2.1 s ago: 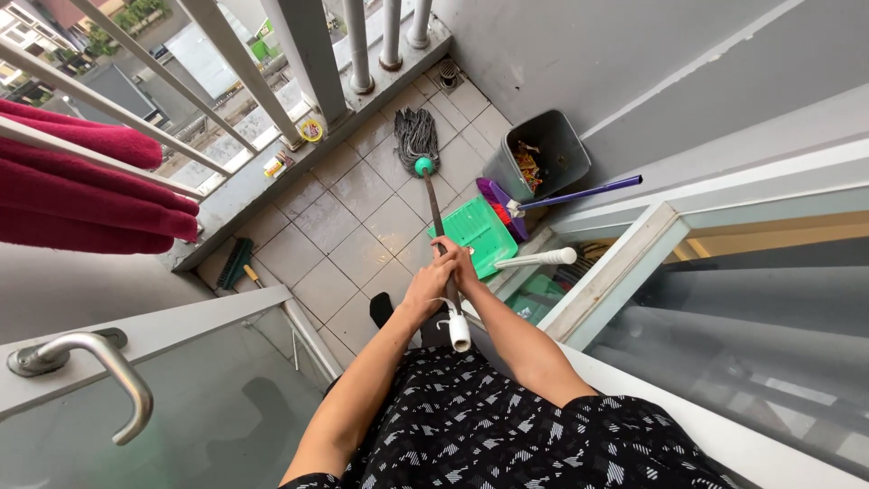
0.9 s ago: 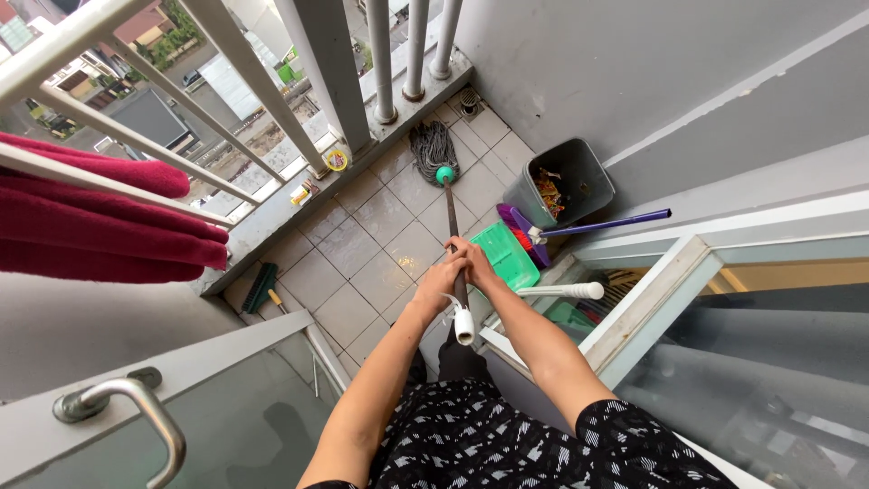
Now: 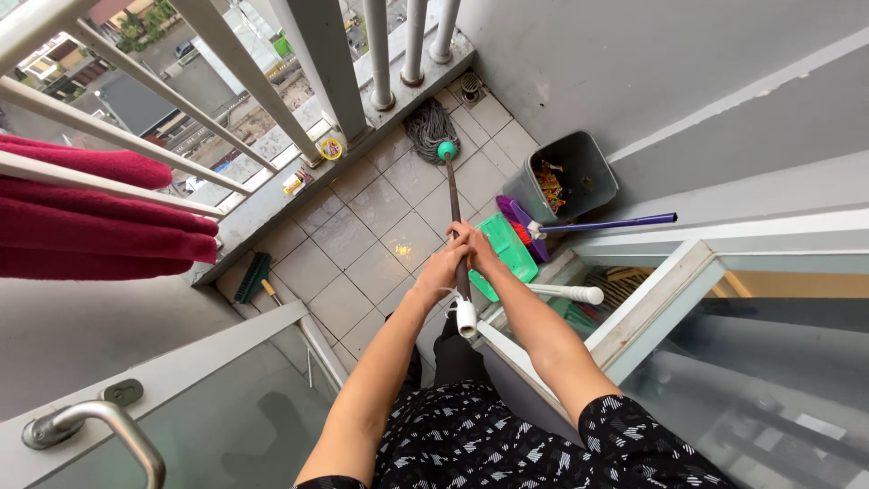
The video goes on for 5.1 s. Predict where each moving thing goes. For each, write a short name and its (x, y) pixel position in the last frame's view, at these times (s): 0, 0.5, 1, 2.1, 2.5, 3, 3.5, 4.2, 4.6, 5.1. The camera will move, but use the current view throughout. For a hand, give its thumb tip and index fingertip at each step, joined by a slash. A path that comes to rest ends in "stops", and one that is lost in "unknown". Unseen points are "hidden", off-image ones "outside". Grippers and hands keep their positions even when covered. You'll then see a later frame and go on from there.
grey string mop with dark handle: (455, 211) (459, 181) (459, 164) (450, 224) (449, 239) (446, 245) (439, 257) (458, 257) (459, 266) (439, 288)
left hand: (468, 264)/(473, 251) (467, 234)/(474, 221) (470, 218)/(475, 202) (455, 285)/(467, 262) (454, 303)/(466, 277) (447, 317)/(465, 294) (445, 298)/(454, 277) (466, 283)/(470, 276) (458, 294)/(466, 285) (453, 316)/(451, 309)
right hand: (452, 240)/(450, 232) (454, 210)/(453, 204) (454, 194)/(454, 190) (446, 257)/(448, 250) (447, 273)/(447, 264) (447, 285)/(444, 261) (454, 313)/(446, 277) (455, 312)/(465, 307) (459, 331)/(464, 317) (444, 363)/(448, 345)

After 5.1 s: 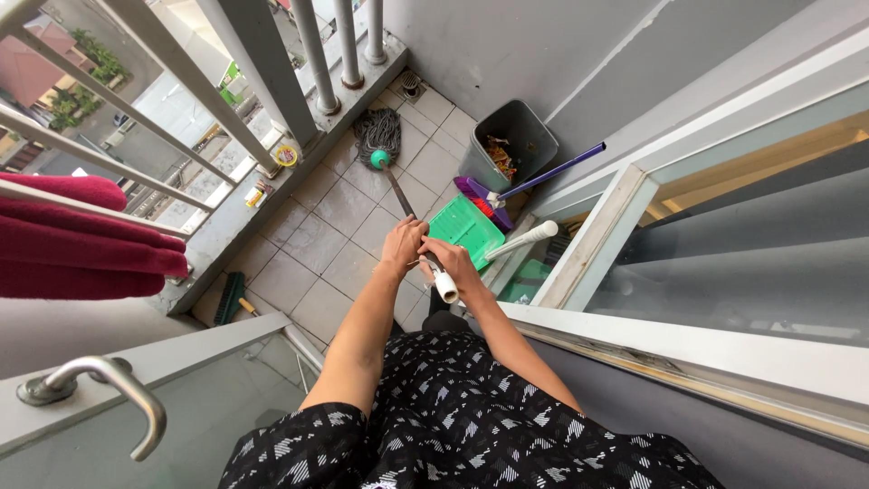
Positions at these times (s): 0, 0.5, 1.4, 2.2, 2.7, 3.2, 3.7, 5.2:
grey string mop with dark handle: (406, 206) (400, 220) (392, 230) (382, 242) (377, 243) (373, 245) (373, 246) (355, 248)
left hand: (427, 240)/(424, 234) (422, 250)/(418, 243) (428, 259)/(416, 252) (428, 265)/(416, 262) (425, 266)/(413, 264) (427, 263)/(412, 262) (426, 262)/(411, 261) (394, 261)/(387, 257)
right hand: (423, 262)/(423, 245) (419, 272)/(420, 259) (425, 275)/(423, 265) (426, 280)/(422, 271) (425, 279)/(423, 276) (427, 272)/(424, 271) (429, 269)/(425, 269) (400, 274)/(394, 273)

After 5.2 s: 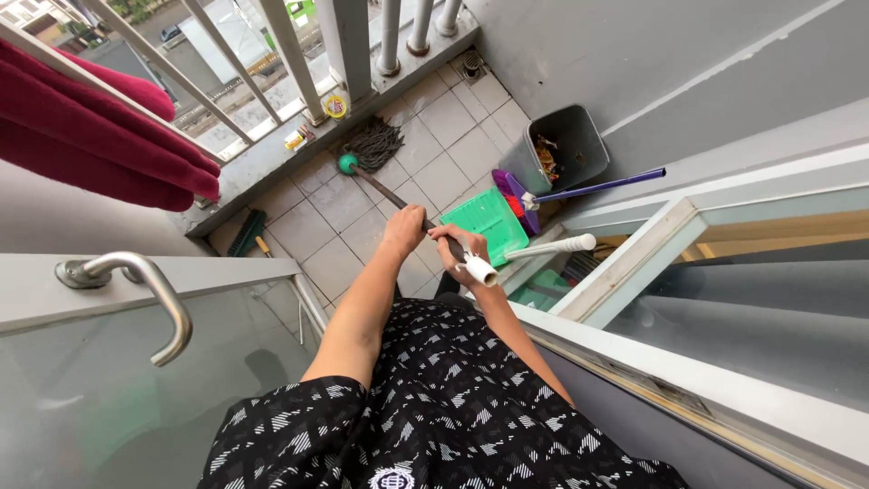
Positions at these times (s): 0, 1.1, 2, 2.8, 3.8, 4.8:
grey string mop with dark handle: (396, 201) (395, 220) (375, 238) (355, 245) (349, 255) (367, 254)
left hand: (426, 225)/(421, 219) (432, 242)/(430, 238) (422, 256)/(415, 252) (400, 255)/(391, 252) (387, 261)/(373, 243) (403, 267)/(400, 249)
right hand: (441, 235)/(434, 233) (457, 255)/(450, 256) (450, 263)/(443, 266) (416, 265)/(412, 261) (396, 276)/(392, 272) (416, 280)/(412, 275)

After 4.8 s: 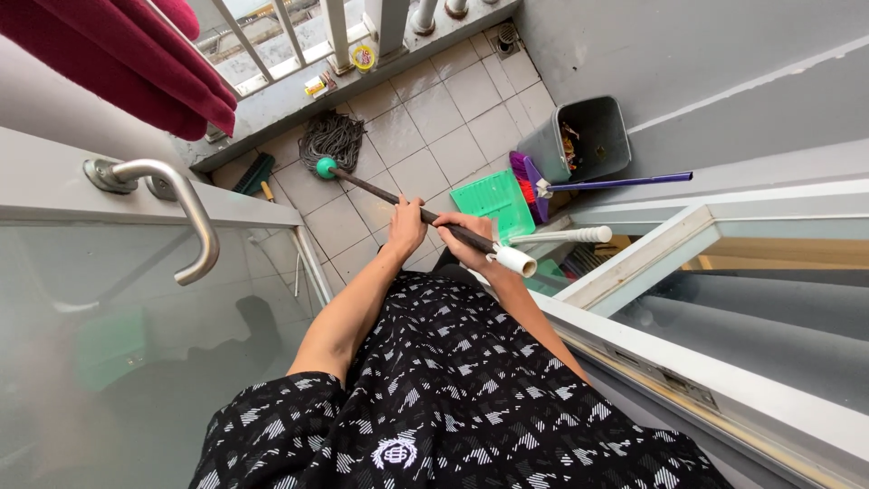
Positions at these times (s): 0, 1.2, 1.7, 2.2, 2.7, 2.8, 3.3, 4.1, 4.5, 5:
grey string mop with dark handle: (391, 198) (392, 207) (387, 207) (399, 205) (410, 206) (414, 207) (419, 205) (421, 203) (428, 206) (441, 214)
left hand: (422, 221)/(421, 202) (418, 231)/(418, 216) (413, 233)/(417, 218) (434, 225)/(429, 221) (439, 230)/(439, 222) (442, 231)/(441, 223) (449, 230)/(447, 226) (446, 235)/(446, 228) (447, 244)/(452, 235) (455, 249)/(463, 242)
right hand: (441, 228)/(438, 222) (433, 231)/(426, 237) (439, 236)/(425, 231) (449, 239)/(442, 240) (455, 243)/(450, 246) (458, 244)/(452, 248) (463, 244)/(459, 250) (457, 251)/(450, 257) (460, 256)/(453, 262) (472, 264)/(465, 269)

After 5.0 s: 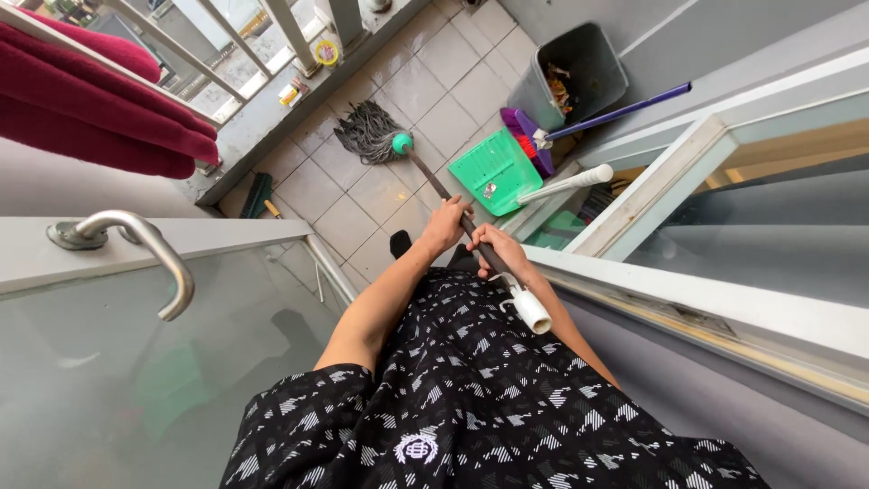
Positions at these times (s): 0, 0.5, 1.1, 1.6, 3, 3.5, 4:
grey string mop with dark handle: (441, 190) (468, 192) (499, 199) (523, 206) (511, 207) (493, 213) (478, 231)
left hand: (464, 222)/(470, 213) (485, 226)/(496, 215) (516, 231)/(525, 221) (535, 240)/(547, 230) (523, 229)/(524, 218) (503, 234)/(507, 227) (483, 252)/(489, 246)
right hand: (483, 233)/(477, 240) (512, 237)/(506, 243) (547, 243)/(542, 249) (571, 254)/(566, 260) (531, 246)/(536, 234) (510, 255)/(511, 242) (491, 270)/(490, 266)

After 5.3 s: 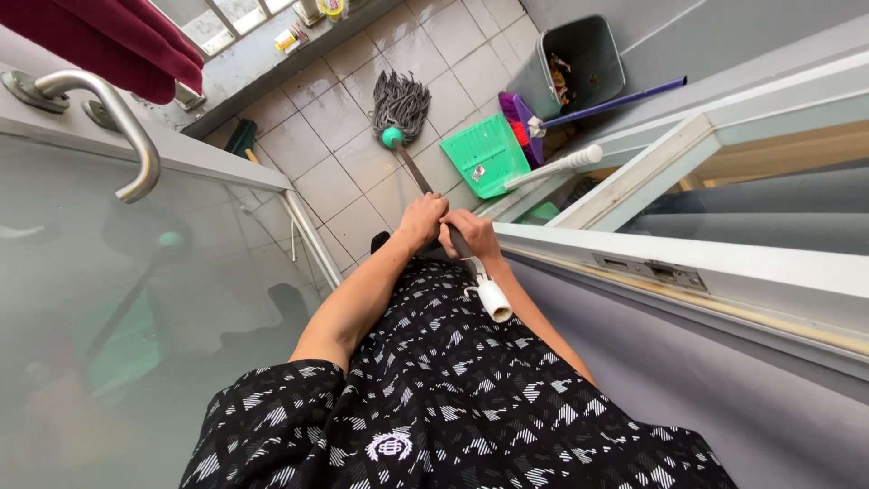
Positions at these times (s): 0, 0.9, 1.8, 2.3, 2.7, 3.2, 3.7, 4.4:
grey string mop with dark handle: (424, 185) (414, 194) (394, 201) (385, 199) (375, 194) (363, 193) (357, 200) (349, 199)
left hand: (440, 219)/(442, 213) (435, 223)/(433, 217) (422, 227)/(420, 220) (416, 222)/(414, 217) (411, 217)/(407, 212) (403, 216)/(401, 210) (395, 216)/(394, 213) (389, 211)/(387, 208)
right hand: (445, 226)/(445, 220) (440, 233)/(439, 228) (429, 235)/(428, 231) (422, 229)/(422, 225) (413, 221)/(414, 218) (406, 220)/(406, 217) (398, 222)/(398, 220) (387, 221)/(383, 219)

